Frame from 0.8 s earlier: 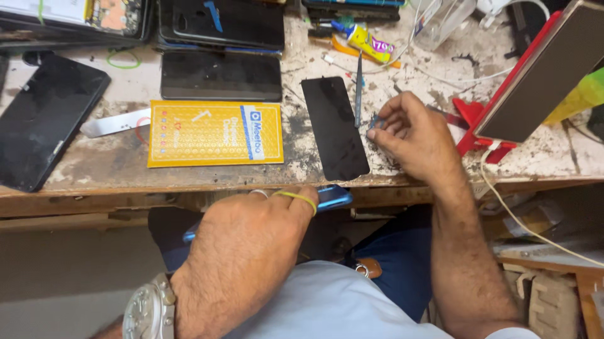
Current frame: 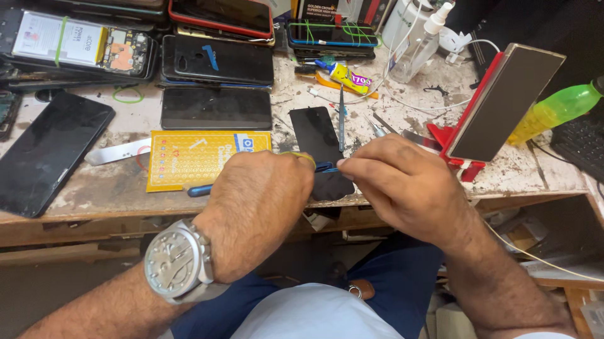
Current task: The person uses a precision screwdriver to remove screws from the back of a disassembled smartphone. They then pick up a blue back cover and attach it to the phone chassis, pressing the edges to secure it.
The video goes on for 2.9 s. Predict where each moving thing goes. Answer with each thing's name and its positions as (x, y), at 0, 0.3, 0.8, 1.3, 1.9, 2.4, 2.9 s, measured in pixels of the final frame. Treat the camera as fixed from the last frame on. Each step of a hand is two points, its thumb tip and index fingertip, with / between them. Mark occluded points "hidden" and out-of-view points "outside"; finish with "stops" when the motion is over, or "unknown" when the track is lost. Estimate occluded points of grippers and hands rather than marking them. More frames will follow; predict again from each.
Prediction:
blue smartphone: (266, 178) (266, 175) (268, 172) (263, 173) (262, 173) (258, 174) (247, 142)
left hand: (286, 191)/(287, 186) (287, 190)/(288, 185) (284, 190)/(284, 182) (277, 186)/(278, 182) (274, 185)/(272, 183) (276, 184)/(273, 183) (250, 130)/(255, 112)
right hand: (356, 177)/(349, 166) (350, 177)/(338, 162) (342, 173)/(329, 153) (332, 170)/(328, 160) (332, 165)/(328, 156) (313, 180)/(313, 163) (317, 189)/(312, 151)

